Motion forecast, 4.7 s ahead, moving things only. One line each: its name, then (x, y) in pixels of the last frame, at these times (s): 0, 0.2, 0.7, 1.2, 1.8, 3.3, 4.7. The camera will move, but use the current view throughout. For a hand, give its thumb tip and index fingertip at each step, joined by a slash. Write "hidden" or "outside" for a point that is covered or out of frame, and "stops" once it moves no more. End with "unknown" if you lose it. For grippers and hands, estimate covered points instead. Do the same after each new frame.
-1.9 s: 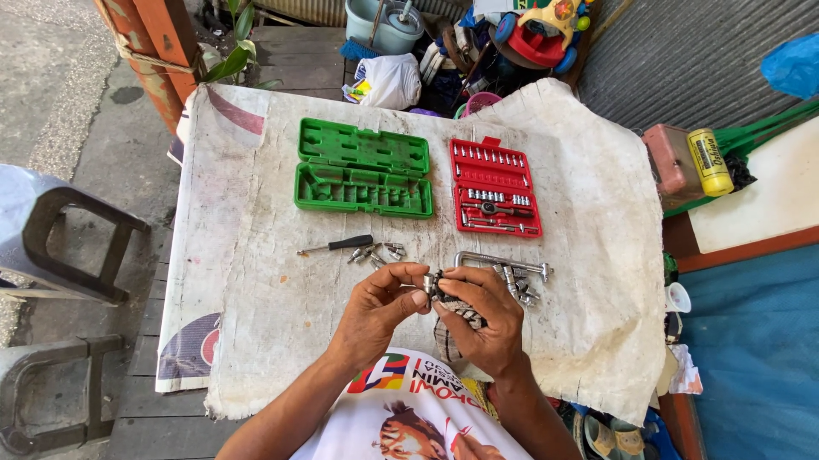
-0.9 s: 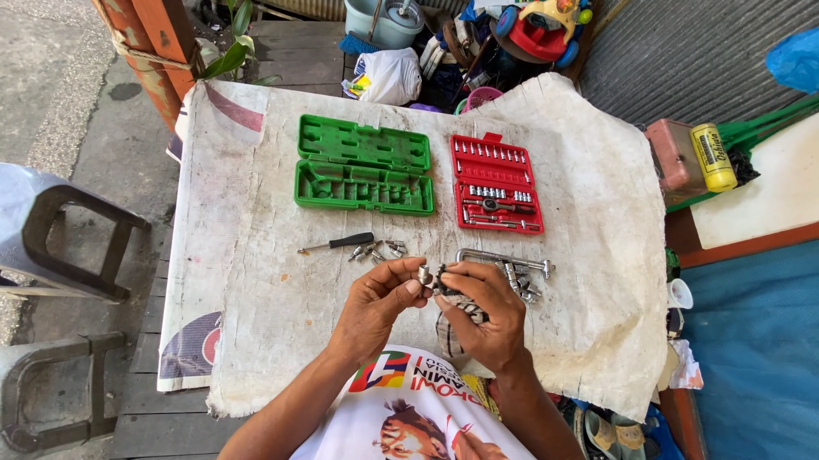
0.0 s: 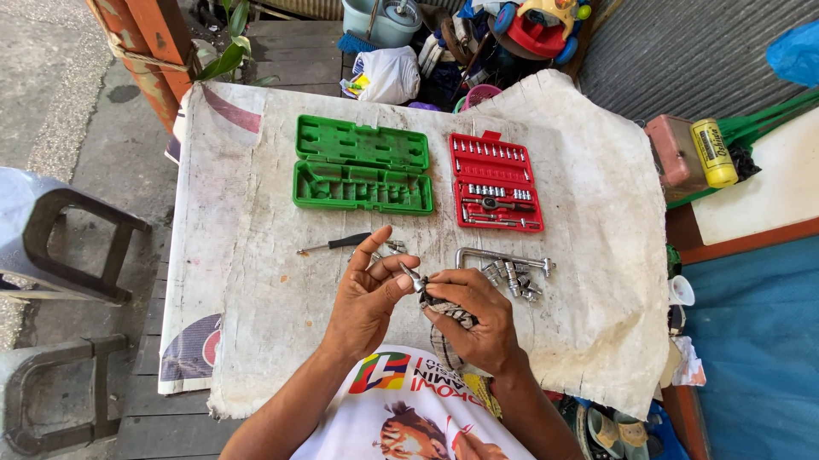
striped cloth rag: (449, 317) (449, 315) (448, 310) (449, 309) (450, 308) (455, 307) (481, 291)
small chrome bit socket: (415, 279) (417, 277) (421, 274) (424, 278) (426, 285) (431, 277) (478, 247)
left hand: (404, 283)/(388, 230) (409, 286)/(387, 230) (415, 287)/(414, 261) (417, 294)/(421, 271) (416, 290)/(423, 272) (419, 285)/(425, 272) (463, 252)/(448, 237)
right hand: (430, 313)/(432, 289) (432, 306)/(437, 285) (430, 299)/(437, 278) (435, 297)/(440, 277) (438, 294)/(444, 275) (449, 289)/(458, 269) (495, 254)/(501, 236)

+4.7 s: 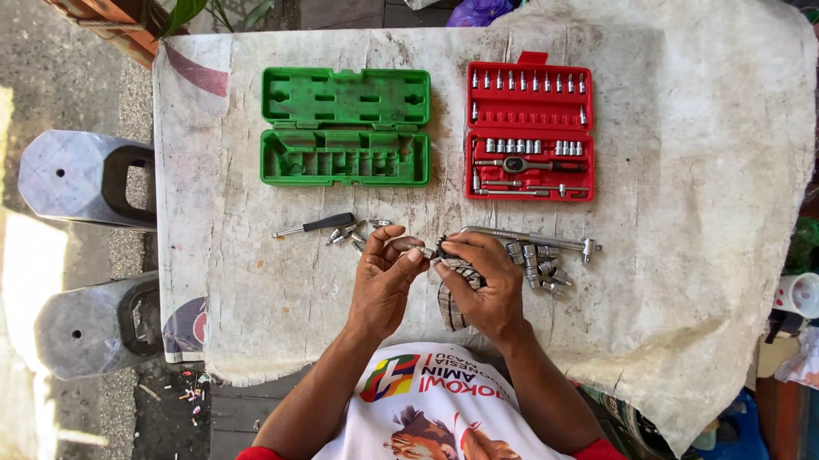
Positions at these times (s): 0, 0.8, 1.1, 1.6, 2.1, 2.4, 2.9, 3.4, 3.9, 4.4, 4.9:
striped cloth rag: (456, 286) (409, 287) (408, 265) (413, 279) (413, 279) (413, 279) (413, 279) (413, 279) (413, 279) (413, 279) (401, 264)
small chrome bit socket: (425, 253) (366, 260) (364, 262) (434, 221) (479, 154) (481, 116) (482, 106) stops
left hand: (411, 255)/(402, 231) (351, 271)/(343, 245) (353, 273)/(352, 247) (427, 230)/(423, 206) (470, 162)/(459, 135) (474, 124)/(466, 94) (475, 126)/(478, 78) (473, 135)/(487, 81) (474, 151)/(483, 91) (427, 188)/(426, 172) (356, 241)/(363, 222)
right hand: (440, 267)/(447, 245) (381, 276)/(389, 257) (386, 262)/(401, 236) (438, 249)/(438, 223) (491, 175)/(490, 145) (492, 140)/(491, 110) (498, 130)/(489, 108) (503, 134)/(492, 112) (505, 134)/(494, 119) (466, 195)/(465, 175) (387, 259)/(401, 217)

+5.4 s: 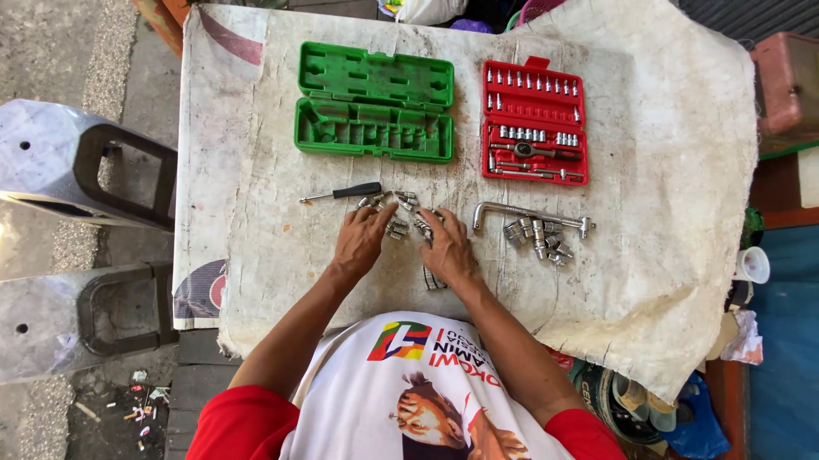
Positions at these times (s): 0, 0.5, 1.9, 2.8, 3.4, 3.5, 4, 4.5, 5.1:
striped cloth rag: (429, 250) (447, 251) (467, 290) (522, 262) (537, 263) (535, 264) (533, 259) (538, 268) (541, 264)
small chrome bit socket: hidden (386, 215) (437, 254) (505, 232) (518, 233) (520, 228) (519, 221) (521, 224) (526, 233)
left hand: (375, 228)/(393, 201) (382, 223)/(387, 197) (425, 265)/(435, 243) (496, 243)/(501, 220) (518, 243)/(504, 187) (518, 238)/(498, 182) (516, 235)/(516, 213) (517, 236)/(518, 206) (518, 239)/(523, 219)
right hand: (425, 247)/(423, 208) (442, 232)/(444, 213) (456, 280)/(467, 259) (525, 249)/(540, 224) (548, 244)/(557, 222) (544, 249)/(553, 226) (538, 249)/(556, 225) (550, 246)/(565, 225) (549, 250)/(568, 228)

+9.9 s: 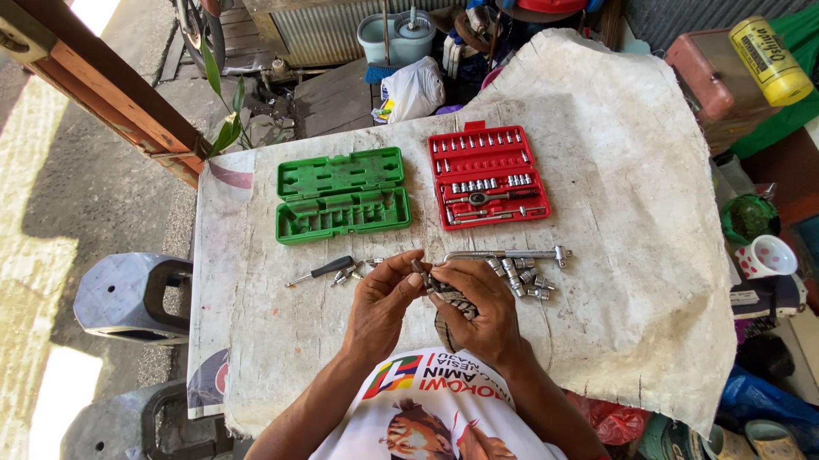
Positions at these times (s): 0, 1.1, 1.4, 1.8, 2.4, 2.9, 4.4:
small chrome bit socket: (421, 268) (423, 275) (425, 274) (435, 277) (429, 271) (422, 271) (429, 275)
left hand: (415, 278)/(420, 255) (409, 276)/(413, 258) (409, 275)/(410, 263) (428, 292)/(432, 273) (420, 282)/(427, 266) (413, 279)/(422, 262) (415, 285)/(404, 254)
right hand: (435, 295)/(440, 272) (439, 290)/(445, 267) (441, 287)/(448, 264) (446, 283)/(452, 261) (436, 289)/(444, 266) (437, 291)/(443, 267) (440, 291)/(450, 271)

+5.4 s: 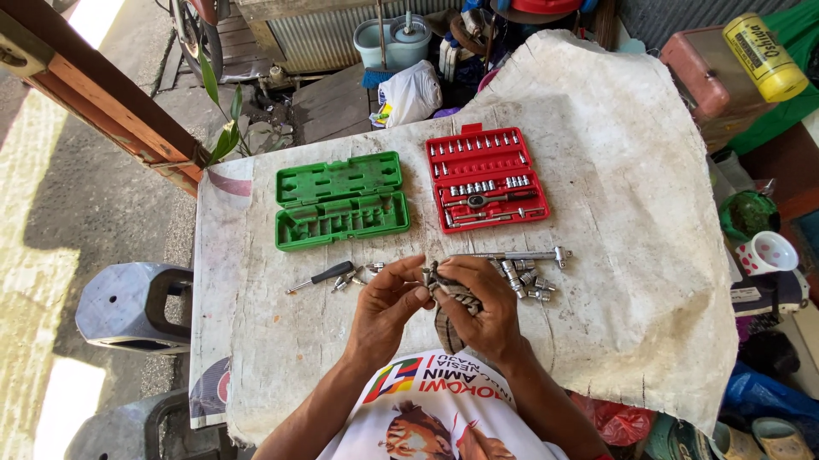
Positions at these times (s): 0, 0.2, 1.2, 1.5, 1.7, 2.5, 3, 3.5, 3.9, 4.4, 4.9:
left hand: (422, 295)/(423, 262) (423, 293)/(426, 268) (416, 287)/(393, 241) (406, 279)/(397, 244) (412, 282)/(401, 249) (407, 276)/(408, 255) (409, 276)/(408, 247) (407, 274)/(407, 248) (405, 274)/(403, 244) (413, 277)/(415, 252) (408, 271)/(409, 251)

